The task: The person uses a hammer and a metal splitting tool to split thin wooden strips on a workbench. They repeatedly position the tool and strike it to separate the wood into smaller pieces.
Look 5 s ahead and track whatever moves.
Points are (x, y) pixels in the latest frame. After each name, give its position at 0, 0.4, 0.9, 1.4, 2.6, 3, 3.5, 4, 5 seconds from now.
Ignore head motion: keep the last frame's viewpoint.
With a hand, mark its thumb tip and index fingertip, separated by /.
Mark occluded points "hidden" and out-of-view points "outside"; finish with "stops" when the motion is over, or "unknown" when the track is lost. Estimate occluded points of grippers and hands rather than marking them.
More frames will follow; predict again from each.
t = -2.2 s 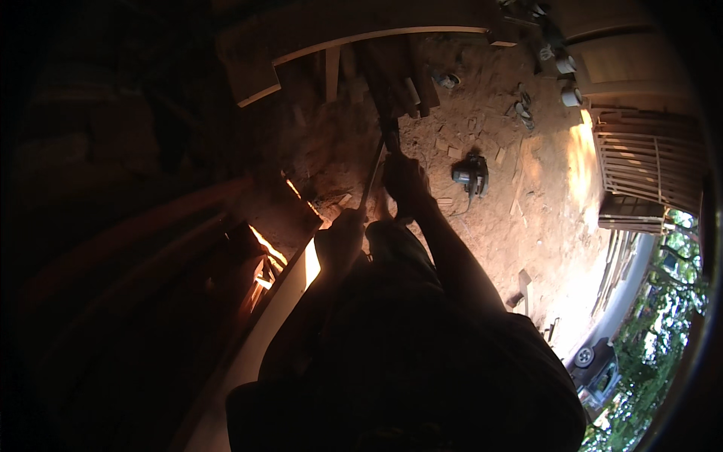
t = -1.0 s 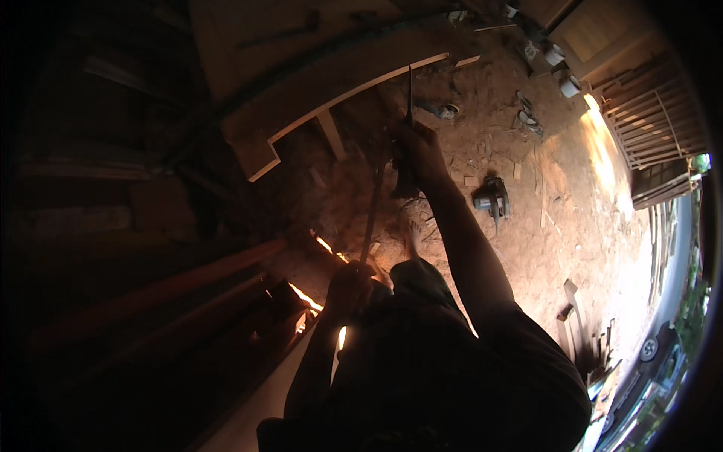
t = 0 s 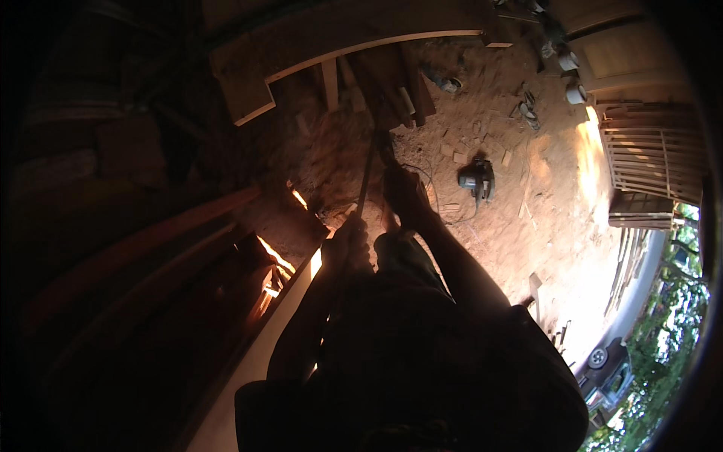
thin wooden strip: (361, 201) (365, 204) (367, 199) (369, 204) (371, 202) (370, 202) (295, 204) (227, 264) (113, 74)
wide metal chisel: (394, 173) (393, 178) (392, 150) (390, 171) (395, 170) (394, 168) (418, 133) (407, 101) (407, 101)
hammer with green handle: hidden hidden hidden hidden hidden hidden hidden outside (495, 60)
left hand: (353, 216)/(352, 235) (352, 221)/(358, 226) (351, 223)/(353, 230) (356, 217)/(364, 234) (362, 219)/(363, 232) (360, 223)/(356, 231) (304, 216)/(297, 199) (179, 252)/(177, 241) (126, 59)/(132, 59)
right hand: (387, 174)/(386, 145) (390, 178)/(385, 158) (389, 160)/(384, 142) (388, 169)/(388, 159) (392, 168)/(392, 158) (388, 159)/(387, 148) (405, 121)/(417, 109) (407, 79)/(415, 72) (481, 79)/(486, 96)

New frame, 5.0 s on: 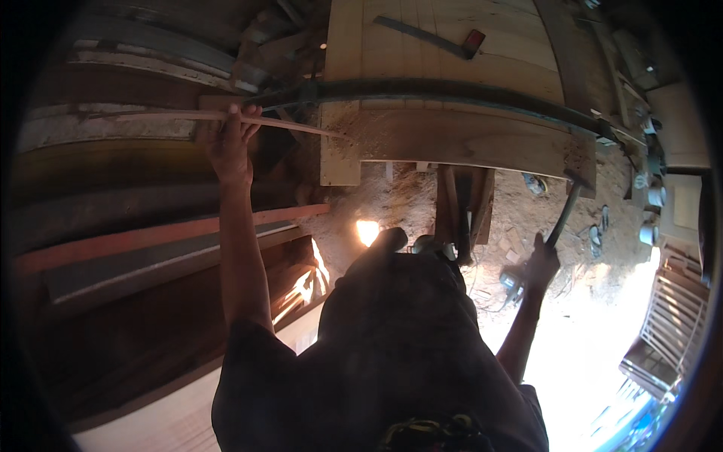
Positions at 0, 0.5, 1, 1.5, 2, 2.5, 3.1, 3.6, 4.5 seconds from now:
thin wooden strip: (220, 116) (229, 102) (240, 80) (258, 65) (258, 29) (310, 18) (322, 17) (321, 22) (328, 24)
hammer with green handle: (563, 217) (541, 228) (538, 222) (546, 212) (521, 88) hidden hidden hidden (558, 123)
left hand: (234, 108)/(241, 106) (244, 100)/(246, 98) (251, 80)/(253, 81) (288, 89)/(295, 86) (256, 37)/(268, 62) (286, 36)/(299, 75) (290, 40)/(304, 70) (289, 42)/(305, 69) (298, 70)/(309, 73)
right hand: (539, 231)/(536, 247) (510, 249)/(508, 264) (507, 245)/(507, 260) (516, 233)/(515, 247) (503, 154)/(517, 155) unknown

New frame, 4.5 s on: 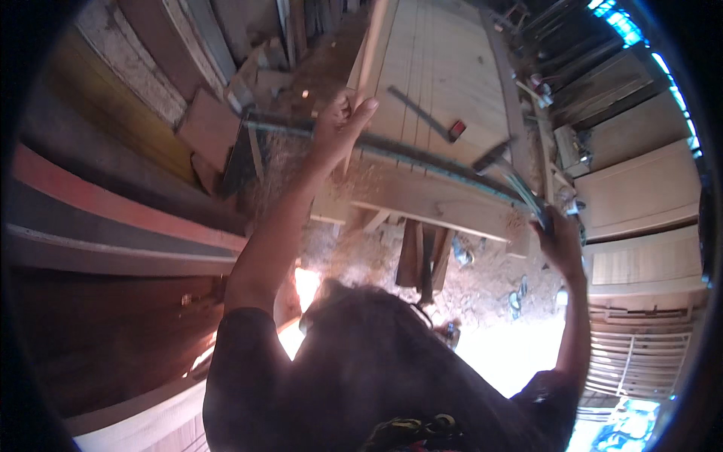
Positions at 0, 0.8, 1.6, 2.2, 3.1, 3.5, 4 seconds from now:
thin wooden strip: (364, 77) (359, 113) (359, 113) (382, 85) (382, 85) (377, 77) (367, 85)
hammer with green handle: (522, 192) (534, 300) (597, 49) (515, 11) (495, 200) hidden (537, 240)
left hand: (365, 103)/(363, 110) (330, 183)/(333, 188) (359, 98)/(360, 84) (389, 91)/(374, 109) (388, 99)/(387, 102) (384, 95)/(381, 100) (340, 137)/(330, 128)
right hand: (534, 224)/(542, 220) (494, 321)/(497, 326) (561, 94)/(564, 93) (556, 60)/(566, 44) (545, 151)/(540, 137) (607, 93)/(611, 84) (529, 273)/(539, 272)

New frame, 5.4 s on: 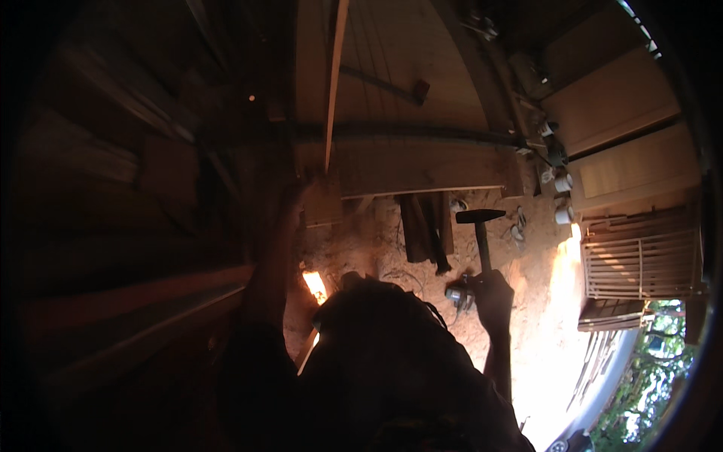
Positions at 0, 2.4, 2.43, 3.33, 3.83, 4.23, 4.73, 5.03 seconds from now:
thin wooden strip: (334, 73) (334, 73) (334, 73) (334, 73) (334, 73) (334, 73) (464, 194) (455, 251)
wide metal chisel: (437, 245) (451, 240) (451, 237) (369, 168) (370, 168) (291, 177) (386, 195) (403, 237)
hammer with green handle: (483, 249) (504, 265) (507, 259) (569, 241) (446, 233) (449, 187) (442, 181) (447, 187)
left hand: (315, 177)/(301, 179) (451, 255)/(453, 242) (455, 251)/(451, 240) (384, 169)/(381, 163) (386, 174)/(386, 165) (324, 170)/(305, 149) (417, 206)/(418, 186) (445, 276)/(454, 255)
right hand: (474, 277)/(479, 278) (484, 279)/(482, 285) (489, 273)/(488, 278) (522, 239)/(514, 232) (466, 228)/(462, 225) (451, 206)/(453, 205) (431, 217)/(436, 209) (392, 240)/(385, 241)

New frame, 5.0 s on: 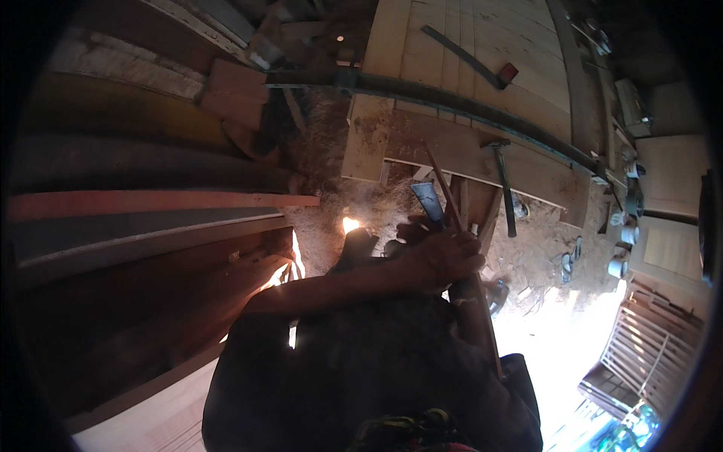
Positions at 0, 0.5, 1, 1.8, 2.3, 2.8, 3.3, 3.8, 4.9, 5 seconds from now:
thin wooden strip: (469, 260) (297, 203) (254, 206) (261, 201) (254, 216) (261, 221) (339, 269) (359, 280) (391, 294) (388, 301)
wide metal chisel: (436, 220) (407, 195) (384, 181) (391, 161) (389, 195) (378, 201) (404, 258) (497, 310) (471, 311) (465, 308)
left hand: (459, 278)/(476, 262) (300, 182)/(292, 176) (263, 195)/(271, 198) (281, 198)/(290, 212) (273, 209)/(287, 220) (255, 207)/(269, 209) (338, 271)/(339, 264) (362, 274)/(357, 271) (396, 283)/(394, 284) (401, 278)/(400, 281)
right hand: (428, 219)/(421, 217) (394, 208)/(405, 191) (382, 200)/(386, 182) (392, 190)/(396, 169) (389, 197)/(397, 178) (360, 233)/(375, 228) (395, 286)/(410, 279) (476, 320)/(485, 317) (458, 325)/(477, 312) (450, 327)/(466, 313)

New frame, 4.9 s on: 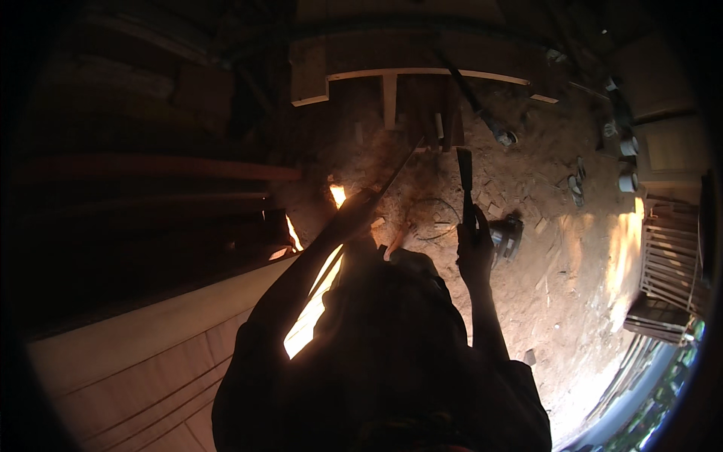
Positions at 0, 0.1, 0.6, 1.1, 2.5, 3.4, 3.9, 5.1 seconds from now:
thin wooden strip: (371, 206) (368, 211) (382, 225) (386, 234) (383, 230) (384, 232) (382, 234) (391, 219)
wide metal chisel: (468, 201) (462, 205) (417, 195) (412, 203) (415, 180) (416, 190) (417, 180) (420, 165)
left hand: (377, 200)/(377, 206) (380, 190)/(382, 198) (393, 185)/(402, 192) (398, 187)/(407, 195) (398, 185)/(403, 198) (399, 186)/(400, 205) (396, 186)/(399, 204) (403, 183)/(404, 202)
right hand: (459, 223)/(475, 202) (451, 231)/(466, 212) (414, 218)/(423, 197) (411, 209)/(415, 189) (412, 190)/(418, 171) (412, 203)/(417, 183) (412, 193)/(417, 171) (411, 186)/(420, 161)

